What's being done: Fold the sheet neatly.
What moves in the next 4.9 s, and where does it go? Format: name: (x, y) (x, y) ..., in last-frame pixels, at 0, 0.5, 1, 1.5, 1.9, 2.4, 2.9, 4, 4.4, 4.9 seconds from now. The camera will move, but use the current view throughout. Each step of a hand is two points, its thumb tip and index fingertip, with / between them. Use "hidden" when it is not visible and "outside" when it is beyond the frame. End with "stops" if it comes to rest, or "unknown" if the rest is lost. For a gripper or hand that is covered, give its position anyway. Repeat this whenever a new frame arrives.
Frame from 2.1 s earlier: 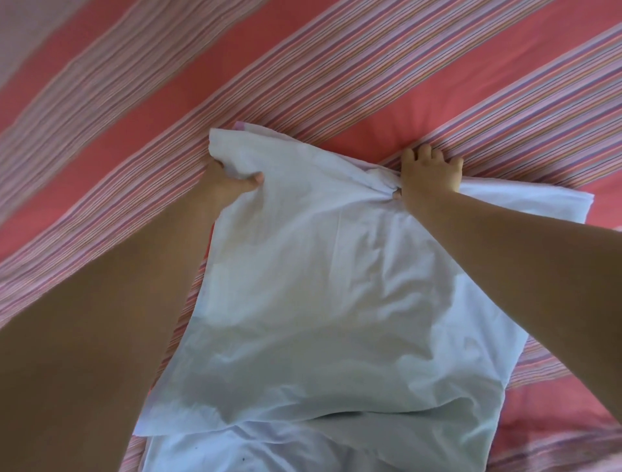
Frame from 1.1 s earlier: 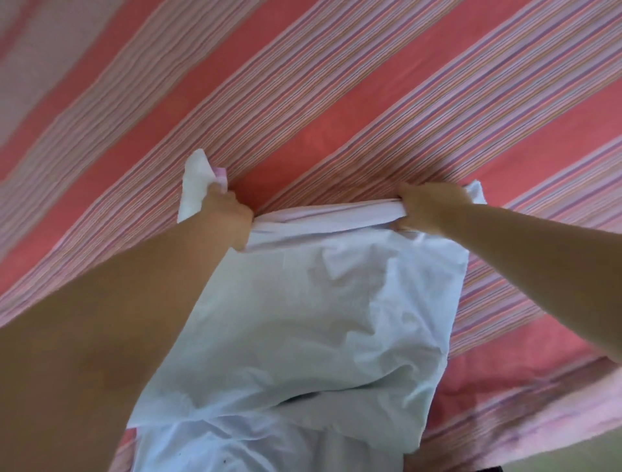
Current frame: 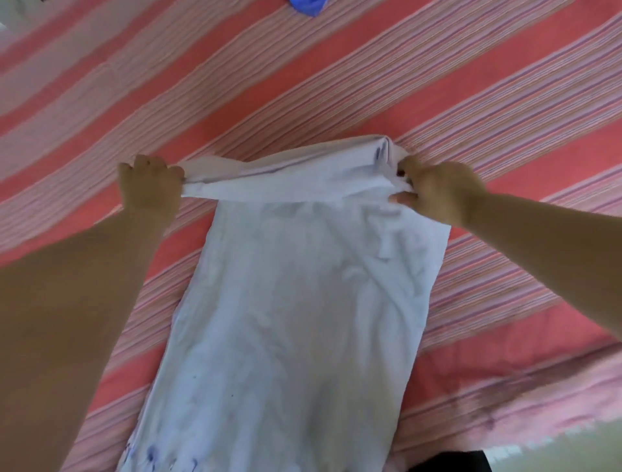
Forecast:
white sheet with purple floral border: (296, 307) (257, 405) (268, 400) (291, 366) (299, 361) (278, 371) (267, 409) (288, 389) (286, 391) (283, 380)
left hand: (163, 188)/(168, 179) (128, 369)/(129, 358) (225, 367)/(212, 342) (301, 340)/(281, 319) (289, 347)/(267, 336) (204, 371)/(214, 382) (163, 421)/(171, 429) (236, 296)/(211, 279) (298, 297)/(284, 280) (226, 276)/(199, 249)
right hand: (398, 184)/(410, 166) outside/(350, 458) (411, 352)/(413, 372) (416, 310)/(409, 319) (400, 342)/(421, 350) (352, 456)/(368, 460) outside (427, 325)/(438, 312) (337, 321)/(356, 299) (400, 332)/(414, 326)

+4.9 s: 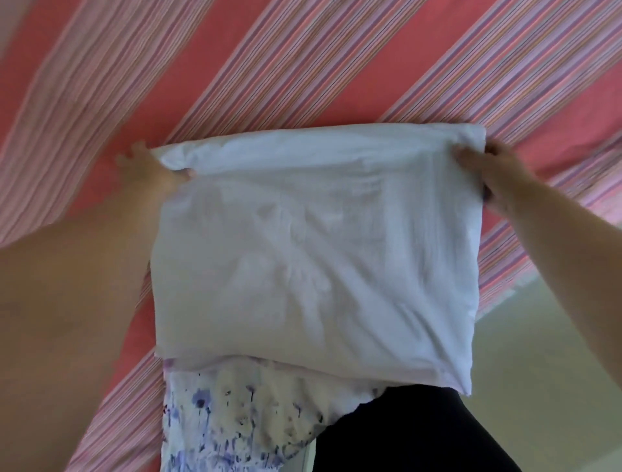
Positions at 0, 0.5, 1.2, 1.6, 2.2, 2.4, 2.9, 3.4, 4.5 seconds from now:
white sheet with purple floral border: (316, 268) (297, 306) (298, 382) (295, 382) (274, 440) (275, 376) (307, 262) (307, 254) (227, 255)
left hand: (197, 175)/(143, 151) (195, 373)/(188, 376) outside outside outside (33, 341)/(79, 310) (255, 275)/(234, 237) (340, 331)/(317, 286) (226, 268)/(199, 256)
right hand: (448, 150)/(455, 148) (419, 344)/(428, 326) outside/(377, 452) outside outside/(426, 468) (496, 367)/(482, 363) (438, 217)/(488, 219) (454, 220)/(503, 213) (196, 349)/(220, 274)

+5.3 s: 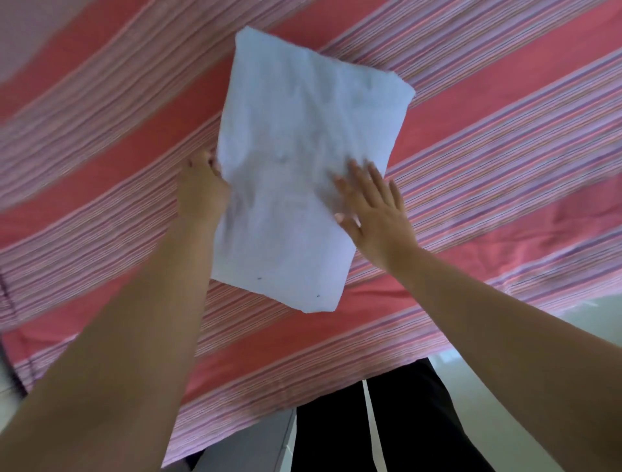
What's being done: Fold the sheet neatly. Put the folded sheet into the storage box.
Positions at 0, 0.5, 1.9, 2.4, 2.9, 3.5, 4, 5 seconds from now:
white sheet with purple floral border: (296, 170) (318, 183) (354, 172) (369, 212) (360, 227) (374, 247) (369, 306) outside
left hand: (220, 160)/(209, 157) (263, 187)/(259, 194) (266, 219)/(254, 217) (355, 270)/(339, 222) (319, 198)/(293, 167) (292, 228)/(301, 240) (262, 368)/(247, 347) outside
right hand: (336, 212)/(339, 173) (363, 211)/(391, 193) (426, 212)/(435, 190) (442, 223)/(449, 225) (342, 202)/(361, 162) (333, 246)/(339, 224) (322, 386)/(286, 361) outside

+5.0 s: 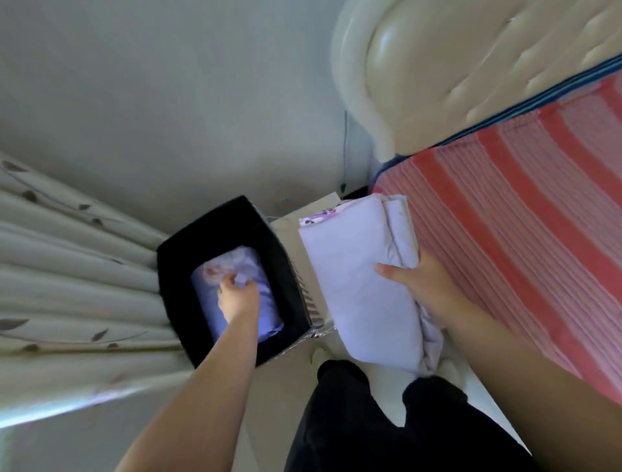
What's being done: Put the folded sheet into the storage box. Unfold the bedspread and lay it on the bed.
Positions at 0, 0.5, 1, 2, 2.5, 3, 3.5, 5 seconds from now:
white sheet with purple floral border: (369, 282) (298, 275) (313, 271) (212, 288) (212, 288) (212, 288) hidden hidden
purple floral bedspread: (243, 287) (243, 287) (244, 299) (190, 248) (324, 229) (537, 283) outside outside
left hand: (256, 276)/(245, 273) (226, 316)/(191, 326) (229, 305)/(225, 311) (165, 239)/(159, 243) (290, 188)/(269, 205) (524, 240)/(588, 249) outside outside
right hand: (382, 270)/(390, 254) (261, 246)/(269, 241) (262, 241)/(275, 238) (258, 246)/(272, 244) (408, 217)/(371, 227) (614, 371)/(589, 298) outside outside

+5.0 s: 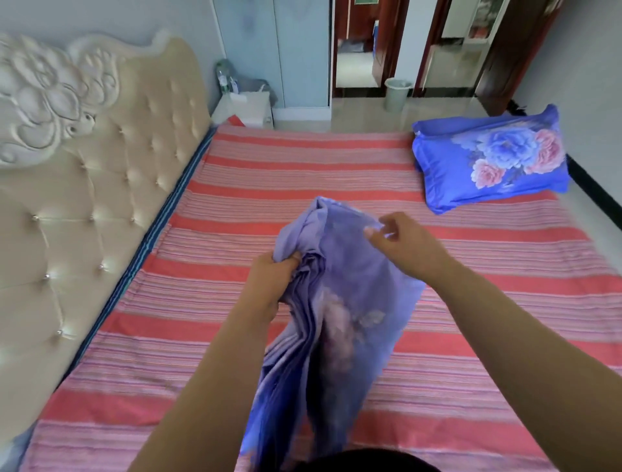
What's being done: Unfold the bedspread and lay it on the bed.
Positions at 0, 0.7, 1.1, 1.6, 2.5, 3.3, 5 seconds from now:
purple floral bedspread: (330, 316) (363, 309) (377, 308) (356, 293) (371, 292) (382, 290) (312, 280)
left hand: (304, 258)/(305, 260) (276, 216)/(291, 231) (291, 217)/(301, 219) (326, 196)/(328, 201) (345, 260)/(343, 276) (362, 253)/(360, 260) (248, 176)/(265, 180)
right hand: (364, 235)/(378, 224) (402, 216)/(400, 221) (352, 239)/(354, 198) (391, 239)/(381, 246) (364, 215)/(356, 227) (372, 209)/(369, 218) (428, 164)/(383, 181)

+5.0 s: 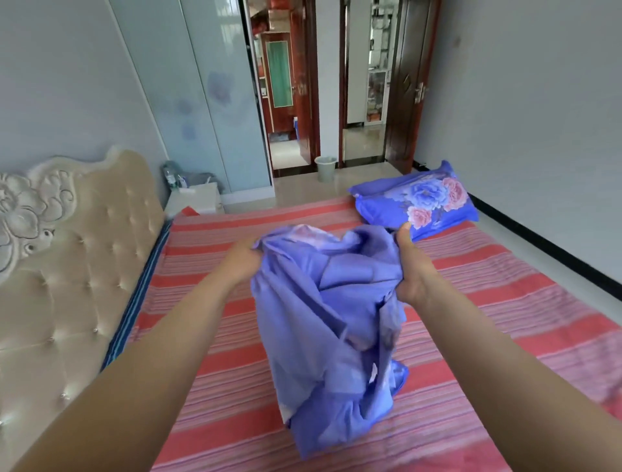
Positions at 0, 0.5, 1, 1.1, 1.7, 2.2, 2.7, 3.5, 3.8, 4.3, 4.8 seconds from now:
purple floral bedspread: (330, 326) (333, 281) (362, 274) (370, 302) (408, 337) (357, 329) (379, 312) (389, 275) (378, 272) (385, 236) (375, 290)
left hand: (258, 251)/(273, 251) (215, 196)/(212, 191) (232, 202)/(221, 199) (271, 222)/(267, 226) (366, 274)/(367, 284) (216, 291)/(210, 303) (369, 250)/(366, 240) (390, 239)/(361, 220) (365, 189)/(364, 198) (378, 255)/(347, 226) (250, 374)/(240, 365)

